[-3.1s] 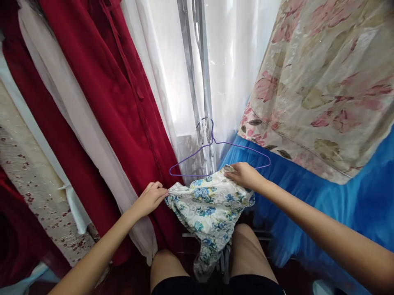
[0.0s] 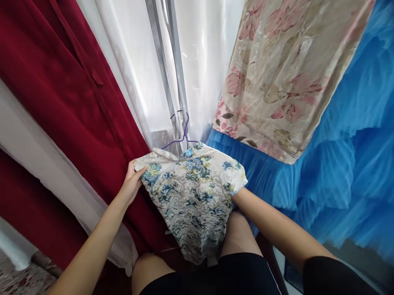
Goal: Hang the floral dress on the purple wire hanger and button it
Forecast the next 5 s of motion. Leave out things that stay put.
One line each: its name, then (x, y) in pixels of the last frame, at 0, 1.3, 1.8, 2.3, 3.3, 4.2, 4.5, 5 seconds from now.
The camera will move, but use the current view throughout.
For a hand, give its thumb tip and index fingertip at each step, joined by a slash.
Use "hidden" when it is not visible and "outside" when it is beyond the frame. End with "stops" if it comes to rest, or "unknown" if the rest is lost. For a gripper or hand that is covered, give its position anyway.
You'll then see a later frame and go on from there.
white and blue floral dress: (194, 197) hidden hidden (180, 201) (187, 195) (190, 200) (182, 198) (194, 210)
purple wire hanger: (187, 144) hidden hidden (182, 148) stops
right hand: (204, 156)/(199, 158) (259, 246)/(242, 244) (254, 250)/(248, 261) (225, 242)/(224, 255) (195, 206)/(199, 217) (187, 163)/(191, 169) (186, 185)/(192, 191) (203, 210)/(210, 215)

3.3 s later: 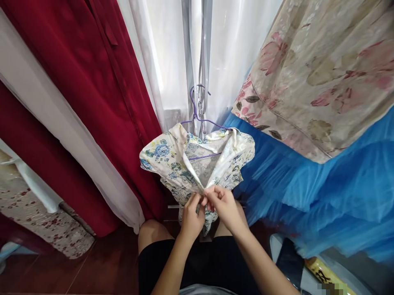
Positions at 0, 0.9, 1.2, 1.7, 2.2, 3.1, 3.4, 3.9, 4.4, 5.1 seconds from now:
white and blue floral dress: (194, 176) (199, 182) (189, 178) (199, 191) (213, 222) (198, 187) (198, 180) (199, 166) (193, 168) (204, 176)
left hand: (202, 202)/(205, 205) (197, 137)/(199, 139) (138, 133)/(142, 136) (166, 177)/(168, 181) (225, 209)/(224, 189) (159, 173)/(160, 178) (148, 156)/(148, 157) (147, 134)/(153, 133) (140, 131)/(147, 130) (163, 123)/(161, 127)
right hand: (202, 188)/(204, 199) (200, 143)/(203, 151) (195, 167)/(200, 173) (208, 194)/(214, 199) (225, 205)/(221, 203) (214, 129)/(216, 127) (215, 131)/(215, 125) (213, 133)/(210, 128) (213, 132)/(213, 128) (240, 142)/(237, 140)

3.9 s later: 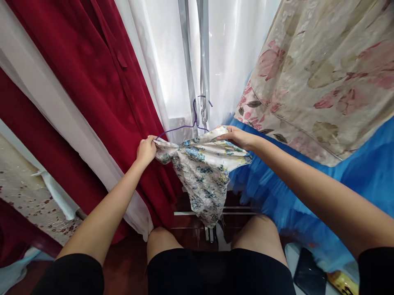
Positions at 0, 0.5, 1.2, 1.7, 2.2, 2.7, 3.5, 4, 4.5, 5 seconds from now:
white and blue floral dress: (204, 172) (198, 174) (209, 182) (212, 174) (130, 238) (215, 187) (203, 196) (204, 190) (212, 186) (205, 185)
purple wire hanger: (195, 131) (197, 132) (199, 131) (184, 126) (132, 171) (228, 114) (210, 132) stops
left hand: (154, 143)/(159, 142) (148, 141)/(154, 139) (169, 133)/(167, 136) (172, 136)/(163, 147) (161, 133)/(165, 159) (161, 154)/(186, 154) (195, 214)/(190, 205) (209, 222)/(203, 212) (213, 215)/(204, 203) (213, 215)/(216, 216)
right hand: (216, 140)/(214, 135) (216, 139)/(216, 135) (243, 148)/(241, 146) (252, 111)/(247, 120) (199, 167)/(197, 161) (268, 135)/(270, 144) (240, 200)/(239, 209) (217, 200)/(218, 206) (223, 209)/(226, 221) (217, 172)/(220, 178)

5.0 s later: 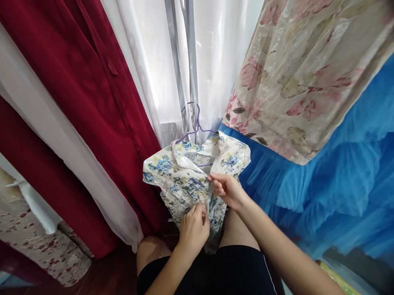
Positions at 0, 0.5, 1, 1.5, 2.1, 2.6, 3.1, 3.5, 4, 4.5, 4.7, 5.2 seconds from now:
white and blue floral dress: (196, 187) (201, 187) (200, 184) (197, 173) (222, 199) (228, 241) (219, 227) (190, 189) (190, 185) (207, 184) (208, 190) (203, 187)
left hand: (204, 217)/(207, 217) (195, 180)/(195, 170) (202, 155)/(204, 152) (138, 148)/(140, 150) (194, 192)/(197, 192) (219, 225)/(225, 218) (178, 230)/(172, 231) (153, 158)/(158, 156) (178, 141)/(182, 138) (174, 146)/(174, 148) (163, 144)/(162, 142) (171, 140)/(175, 142)
right hand: (207, 174)/(210, 179) (209, 152)/(210, 157) (207, 151)/(210, 157) (202, 172)/(207, 179) (245, 194)/(242, 194) (239, 230)/(218, 236) (236, 214)/(229, 208) (213, 159)/(211, 157) (218, 167)/(211, 166) (236, 141)/(236, 136) (232, 144)/(234, 154) unknown

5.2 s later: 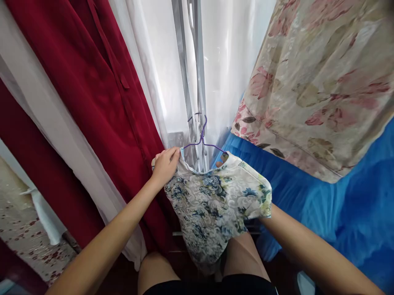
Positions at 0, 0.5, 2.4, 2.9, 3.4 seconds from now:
white and blue floral dress: (211, 205) (205, 204) hidden (197, 214) (195, 207)
purple wire hanger: (202, 148) (201, 151) hidden (196, 154) (196, 154)
left hand: (178, 151)/(182, 153) (154, 160)/(157, 165) unknown

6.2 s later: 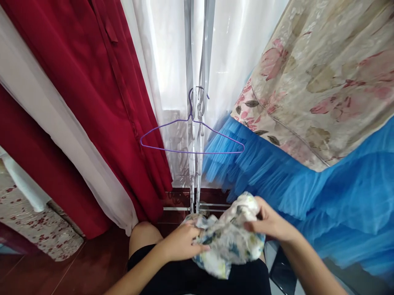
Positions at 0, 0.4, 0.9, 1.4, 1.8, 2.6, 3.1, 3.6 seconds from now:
white and blue floral dress: (229, 238) (207, 181) (195, 173) (188, 169) (198, 174) (117, 237) (208, 187) (188, 195)
purple wire hanger: (191, 131) (191, 131) (191, 131) (189, 124) (190, 117) (131, 172) (230, 105) (200, 127)
left hand: (210, 247)/(205, 242) (189, 185)/(183, 190) (143, 158)/(146, 159) (150, 123)/(149, 116) (160, 129)/(161, 130) (182, 140)/(194, 142) (143, 148)/(171, 164) (158, 191)/(155, 185)
right hand: (242, 226)/(241, 221) (230, 129)/(230, 128) (210, 133)/(209, 132) (222, 142)/(219, 140) (246, 126)/(243, 134) (205, 172)/(206, 179) (271, 129)/(273, 144) (251, 143)/(253, 144)

